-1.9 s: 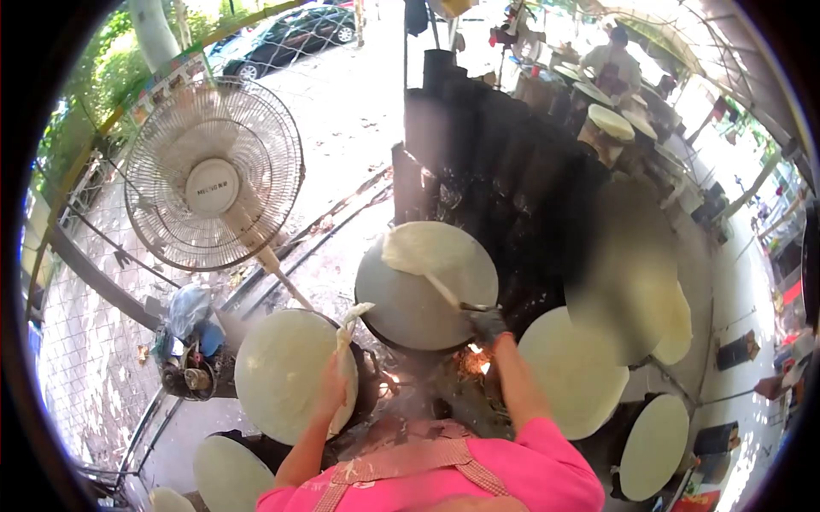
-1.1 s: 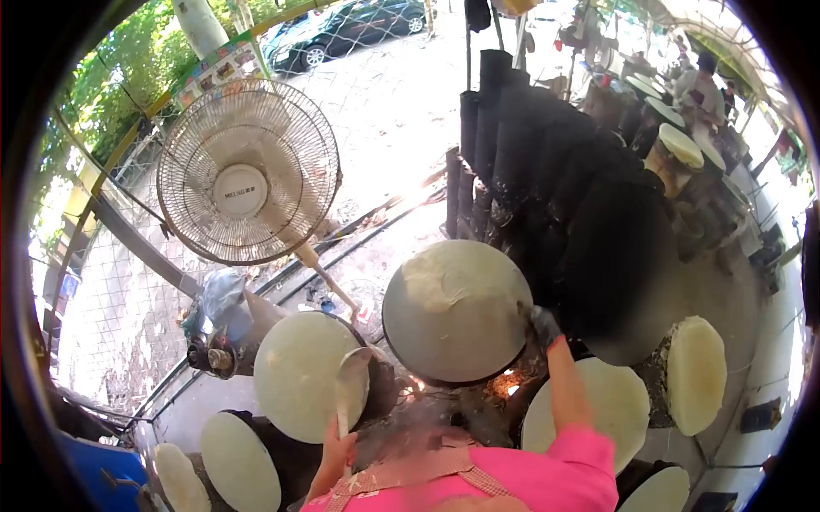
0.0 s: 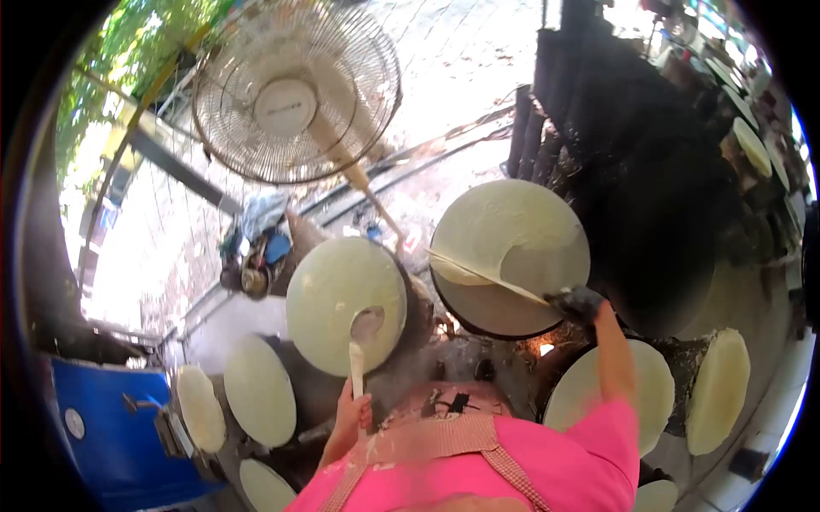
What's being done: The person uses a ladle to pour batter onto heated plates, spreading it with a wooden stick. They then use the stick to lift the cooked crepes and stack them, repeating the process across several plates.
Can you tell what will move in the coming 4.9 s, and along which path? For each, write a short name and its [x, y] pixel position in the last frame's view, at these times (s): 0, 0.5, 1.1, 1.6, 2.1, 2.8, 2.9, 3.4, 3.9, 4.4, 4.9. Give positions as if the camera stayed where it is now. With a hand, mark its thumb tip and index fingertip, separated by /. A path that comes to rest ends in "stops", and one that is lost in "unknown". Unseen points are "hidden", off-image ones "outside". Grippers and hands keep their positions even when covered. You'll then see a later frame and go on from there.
ladle with wooden handle: [357, 356] [339, 367] [316, 384] [317, 393] [358, 385] [336, 382] [333, 381] [353, 360] [442, 298] [399, 369] [431, 450]
flat wooden spreading stick: [495, 279] [512, 308] [475, 356] [526, 333] [497, 336] [579, 285] [539, 309] [532, 294] [555, 330] [487, 367] [623, 409]
left hand: [369, 399]/[357, 375] [346, 409]/[339, 382] [307, 421]/[313, 395] [310, 431]/[316, 409] [347, 418]/[351, 397] [330, 416]/[337, 400] [327, 412]/[336, 398] [346, 380]/[340, 384] [451, 314]/[439, 318] [392, 376]/[402, 379] [419, 454]/[408, 467]
right hand: [553, 291]/[544, 287] [589, 342]/[584, 337] [470, 396]/[476, 400] [503, 383]/[507, 384] [513, 371]/[524, 370] [545, 331]/[544, 330] [533, 345]/[532, 339] [553, 329]/[560, 329] [545, 371]/[547, 376] [490, 416]/[500, 413] [576, 471]/[578, 471]

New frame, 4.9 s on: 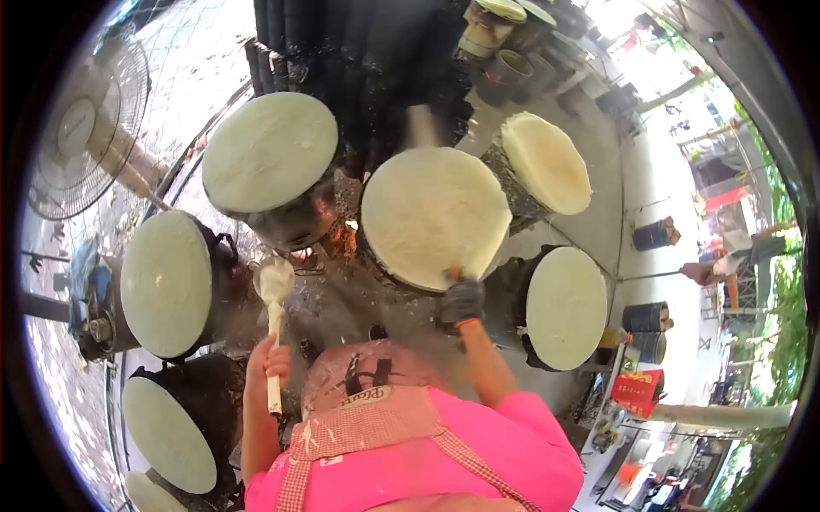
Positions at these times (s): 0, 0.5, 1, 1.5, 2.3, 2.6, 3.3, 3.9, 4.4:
ladle with wooden handle: [274, 320] [285, 341] [282, 339] [366, 319] [342, 398] [380, 493] outside hidden outside
flat wooden spreading stick: [436, 192] [521, 155] [574, 76] [546, 92] [453, 171] [288, 379] outside outside outside
thin round crepe: [436, 218] [440, 219] [467, 167] [597, 125] [550, 165] stops
left hand: [270, 334]/[269, 354] [282, 354]/[279, 374] [280, 355]/[280, 371] [357, 337]/[357, 356] [360, 425]/[350, 412] [386, 495]/[387, 492] outside outside outside
right hand: [446, 274]/[451, 275] [506, 223]/[511, 229] [559, 152]/[559, 152] [608, 139]/[611, 139] [491, 225]/[496, 224] [345, 343]/[349, 339] outside outside outside

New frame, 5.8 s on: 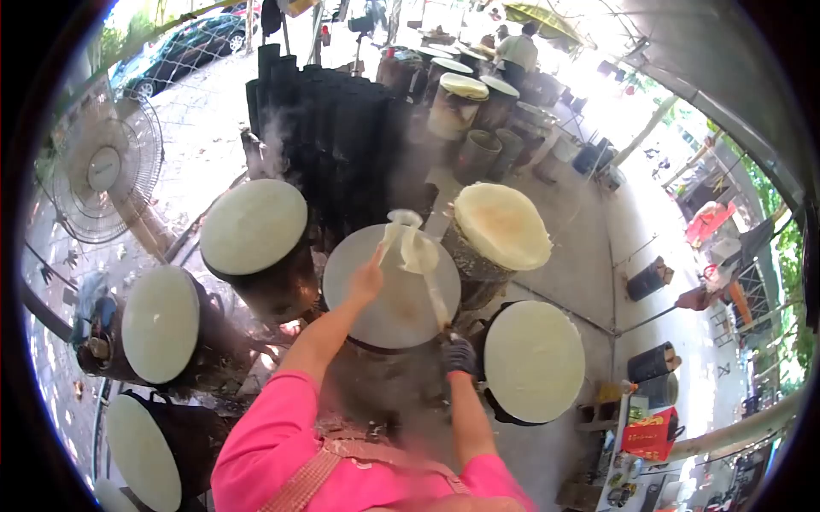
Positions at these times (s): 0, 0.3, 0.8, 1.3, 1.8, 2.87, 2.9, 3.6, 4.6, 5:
ladle with wooden handle: [387, 241] [347, 264] [301, 319] [305, 323] [293, 369] [282, 406] [283, 408] [250, 428] [244, 443] [278, 429]
flat wooden spreading stick: [434, 294] [411, 264] [450, 285] [397, 288] [429, 243] [383, 291] [389, 299] [463, 360] [396, 337] [408, 337]
left hand: [376, 272]/[378, 244] [336, 297]/[335, 268] [289, 354]/[287, 330] [307, 362]/[299, 333] [311, 405]/[294, 385] [309, 435]/[291, 423] [309, 436]/[292, 424] [263, 452]/[252, 438] [247, 477]/[254, 457] [272, 458]/[269, 467]
right hand: [463, 339]/[468, 344] [435, 307]/[438, 312] [436, 322]/[437, 319] [431, 312]/[428, 311] [452, 286]/[447, 284] [437, 299]/[436, 296] [446, 303]/[443, 300] [501, 396]/[496, 390] [403, 376]/[406, 375] [417, 378]/[423, 379]

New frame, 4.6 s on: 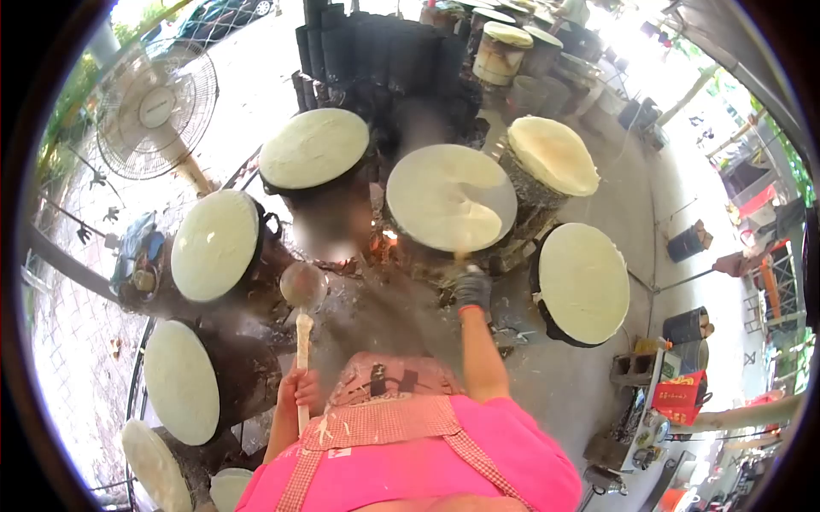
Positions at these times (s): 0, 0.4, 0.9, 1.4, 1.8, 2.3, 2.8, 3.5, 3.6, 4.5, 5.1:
ladle with wooden handle: [304, 333] [340, 320] [368, 304] [350, 305] [332, 295] [385, 211] [392, 227] [341, 290] [324, 315] [307, 472] outside
flat wooden spreading stick: [460, 237] [469, 241] [506, 229] [489, 219] [511, 221] [486, 224] [456, 240] [534, 198] [523, 195] [238, 399] outside
thin round crepe: [229, 490] [229, 490] [229, 490] [229, 490] [229, 490] [229, 490] [229, 490] [229, 490] [229, 490] [229, 490] outside
left hand: [301, 370]/[312, 350] [330, 353]/[325, 362] [365, 336]/[364, 323] [346, 336]/[345, 337] [324, 319]/[334, 309] [388, 222]/[380, 229] [390, 246]/[385, 261] [336, 309]/[346, 299] [323, 332]/[331, 321] [314, 467]/[319, 470] outside
right hand: [465, 275]/[467, 276] [477, 281]/[483, 284] [512, 263]/[514, 263] [499, 242]/[498, 244] [514, 243]/[513, 243] [506, 259]/[511, 257] [479, 292]/[488, 293] [515, 239]/[516, 242] [510, 235]/[511, 234] [274, 376]/[274, 359] outside

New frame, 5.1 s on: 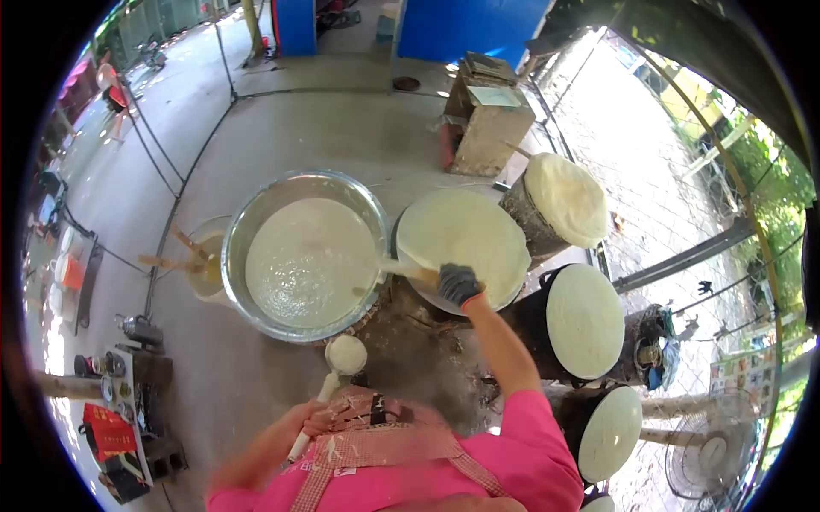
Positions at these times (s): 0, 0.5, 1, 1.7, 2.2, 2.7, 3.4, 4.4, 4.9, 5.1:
ladle with wooden handle: [328, 388] [353, 349] [406, 326] [327, 300] [285, 309] [152, 163] [346, 243] [480, 200] [373, 266] [371, 265]
flat wooden spreading stick: [407, 270] [515, 246] [584, 230] [469, 195] [351, 299] [323, 145] [402, 282] [505, 262] [494, 257] [487, 255]
thin round crepe: [464, 243] [526, 166] [578, 187] [568, 198] stops
left hand: [335, 394]/[334, 399] [350, 360]/[353, 362] [398, 348]/[409, 341] [328, 324]/[333, 309] [290, 313]/[293, 314] [154, 190]/[163, 165] [332, 265]/[341, 267] [456, 225]/[465, 203] [351, 295]/[355, 272] [349, 299]/[352, 278]
right hand: [445, 279]/[449, 277] [557, 123]/[561, 127] [614, 217]/[609, 220] [507, 229]/[509, 232] [389, 307]/[404, 301] [388, 222]/[395, 209] [434, 350]/[436, 348] [520, 310]/[518, 316] [491, 294]/[489, 292] [501, 293]/[497, 292]

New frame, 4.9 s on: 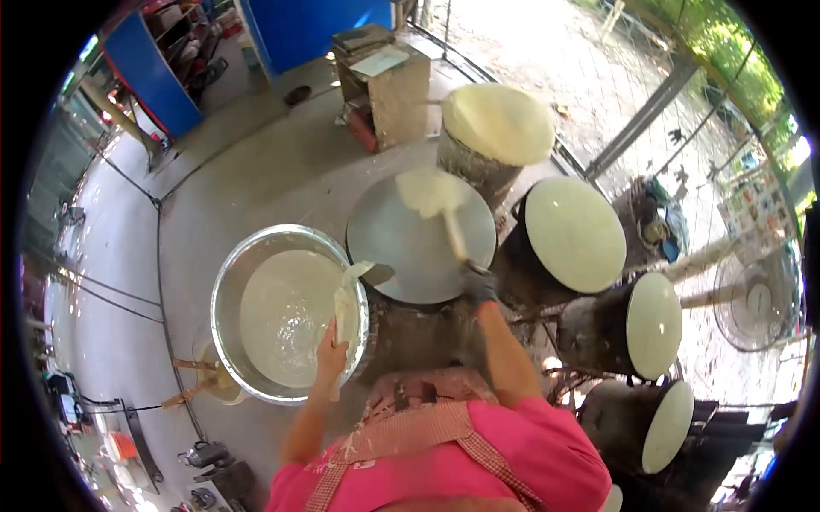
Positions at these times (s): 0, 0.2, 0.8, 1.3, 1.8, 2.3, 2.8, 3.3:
ladle with wooden handle: [345, 303] [341, 306] [347, 313] [347, 351] [345, 367] [343, 378] [337, 395] [308, 419]
flat wooden spreading stick: [452, 228] [441, 236] [427, 230] [461, 196] [415, 214] [410, 231] [414, 255] [424, 323]
left hand: [341, 342]/[332, 318] [339, 349]/[332, 326] [357, 352]/[338, 325] [369, 385]/[344, 363] [374, 394]/[349, 377] [374, 408]/[352, 392] [365, 425]/[345, 410] [318, 443]/[309, 423]
right hand: [468, 265]/[465, 262] [473, 264]/[471, 265] [472, 261]/[470, 257] [481, 220]/[481, 225] [470, 229]/[463, 227] [463, 227]/[462, 228] [471, 236]/[471, 239] [451, 361]/[455, 354]

